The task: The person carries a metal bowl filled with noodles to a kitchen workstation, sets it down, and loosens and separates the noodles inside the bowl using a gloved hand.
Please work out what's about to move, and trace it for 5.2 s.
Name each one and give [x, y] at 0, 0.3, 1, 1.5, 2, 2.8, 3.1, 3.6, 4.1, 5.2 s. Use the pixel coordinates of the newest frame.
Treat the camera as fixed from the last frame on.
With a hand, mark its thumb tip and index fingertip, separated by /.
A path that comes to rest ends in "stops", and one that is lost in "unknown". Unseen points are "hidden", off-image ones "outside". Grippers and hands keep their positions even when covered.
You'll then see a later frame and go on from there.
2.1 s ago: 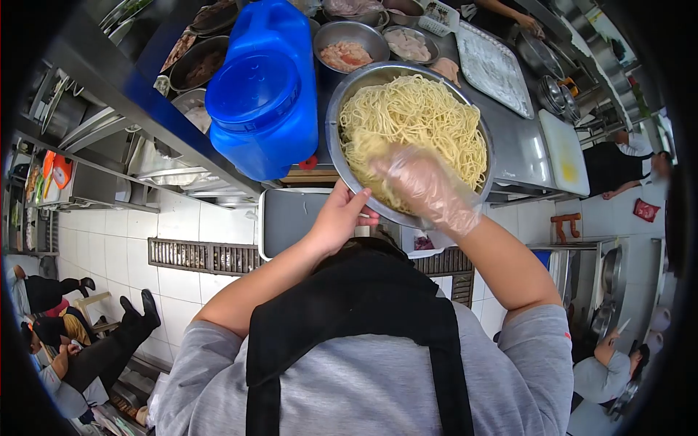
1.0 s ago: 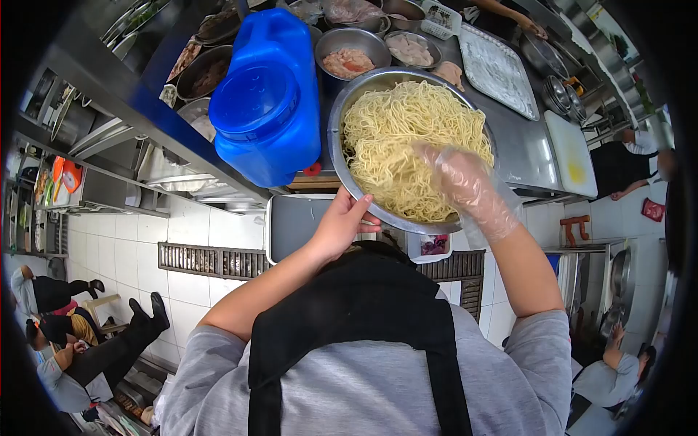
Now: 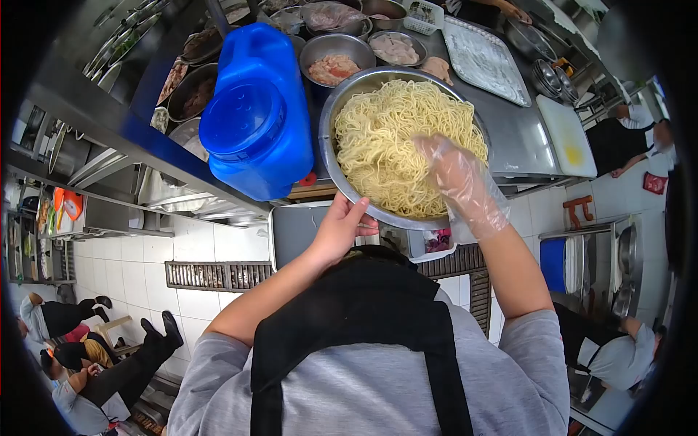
yellow noodles: [408, 146] [407, 146] [404, 151] [403, 154] [407, 156] [405, 157] [388, 163] [402, 158] [396, 160] [419, 148]
left hand: [366, 197]/[366, 192] [364, 197]/[366, 189] [368, 211]/[370, 207] [362, 213]/[364, 207] [363, 214]/[366, 205] [364, 213]/[368, 208] [365, 216]/[368, 209] [368, 216]/[372, 210] stops
right hand: [434, 162]/[416, 138] [430, 168]/[425, 141] [406, 162]/[414, 154] [418, 161]/[413, 144] [405, 168]/[398, 123] [373, 150]/[368, 114] [407, 167]/[397, 146] [362, 113]/[382, 88] [383, 153]/[366, 131] [468, 95]/[466, 62]

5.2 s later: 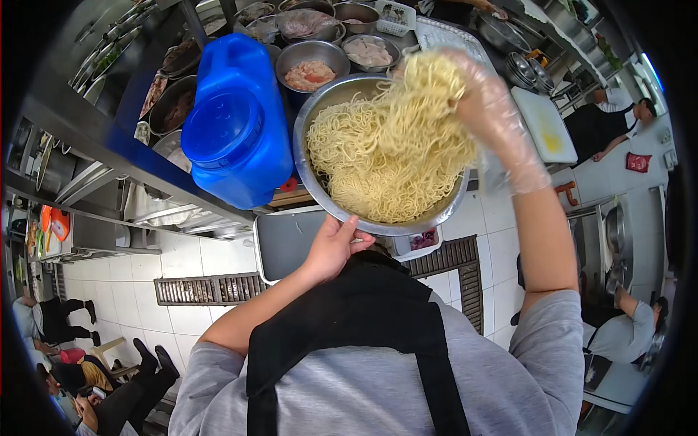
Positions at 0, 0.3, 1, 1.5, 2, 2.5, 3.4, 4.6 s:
yellow noodles: [395, 144] [416, 121] [376, 152] [378, 149] [371, 154] [382, 132] [376, 150] [394, 143]
left hand: [353, 214]/[357, 210] [352, 213]/[357, 210] [353, 215]/[357, 208] [354, 216]/[358, 209] [353, 211]/[358, 205] [354, 211]/[359, 205] [354, 211]/[357, 207] [335, 52]/[327, 53]
right hand: [439, 89]/[435, 58] [505, 34]/outside [392, 187]/[356, 151] [388, 198]/[372, 166] [407, 132]/[403, 100] [456, 49]/[447, 21] [423, 128]/[417, 84] [418, 119]/[414, 92]

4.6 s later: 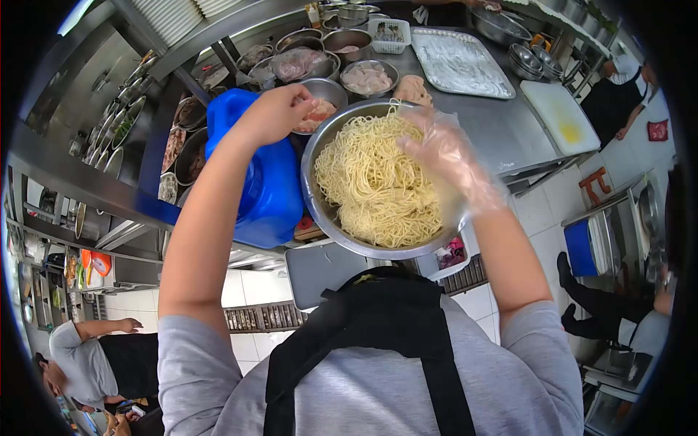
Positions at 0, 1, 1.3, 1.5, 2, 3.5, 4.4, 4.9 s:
yellow noodles: [382, 179] [366, 166] [365, 174] [374, 177] [357, 185] [365, 182] [361, 185] [356, 186]
left hand: [313, 99]/[310, 99] [311, 112]/[313, 114] [309, 113]/[313, 114] [310, 113]/[312, 115] [314, 113]/[321, 122] [312, 119]/[302, 126] stops
right hand: [402, 151]/[395, 123] [403, 103]/[400, 87] [408, 116]/[393, 95] [423, 125]/[415, 109] [422, 129]/[402, 115] [384, 190]/[381, 176] [391, 181]/[389, 169] [403, 128]/[403, 114]

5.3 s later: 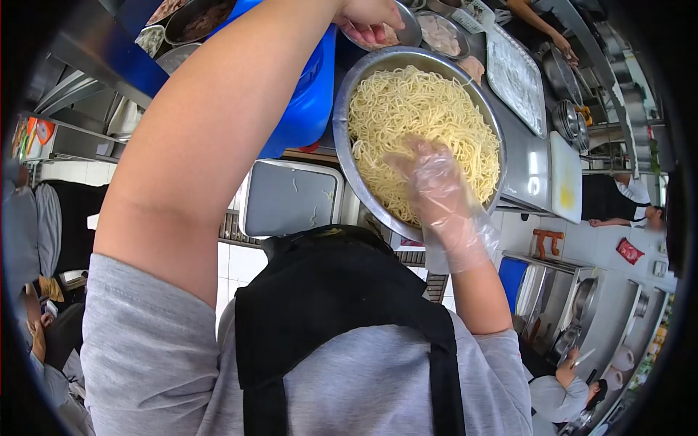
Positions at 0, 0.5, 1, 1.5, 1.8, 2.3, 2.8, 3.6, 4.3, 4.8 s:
yellow noodles: [423, 142] [426, 145] [421, 143] [427, 147] [437, 149] [421, 143] [414, 143] [442, 139] [420, 143] [441, 142]
right hand: [425, 178]/[399, 153] [497, 148]/[501, 127] [437, 214]/[436, 190] [510, 180]/[522, 161] [574, 171]/[576, 156] [487, 130]/[488, 79] [455, 108]/[451, 79] [526, 108]/[549, 77] [449, 155]/[454, 108] [523, 126]/[546, 63]

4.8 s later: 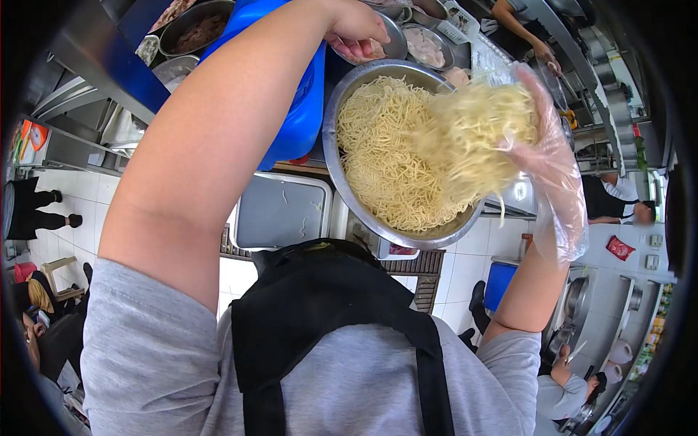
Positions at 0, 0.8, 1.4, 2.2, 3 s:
yellow noodles: [425, 152] [427, 153] [407, 148] [415, 152] [408, 150]
left hand: [384, 48]/[374, 55] [385, 46]/[374, 55] [388, 39]/[383, 42] [391, 38]/[382, 43] [390, 41]/[391, 40]
right hand: [502, 134]/[525, 72] [512, 130]/[519, 93] [434, 175]/[416, 152] [426, 161]/[437, 126] [468, 136]/[478, 119]

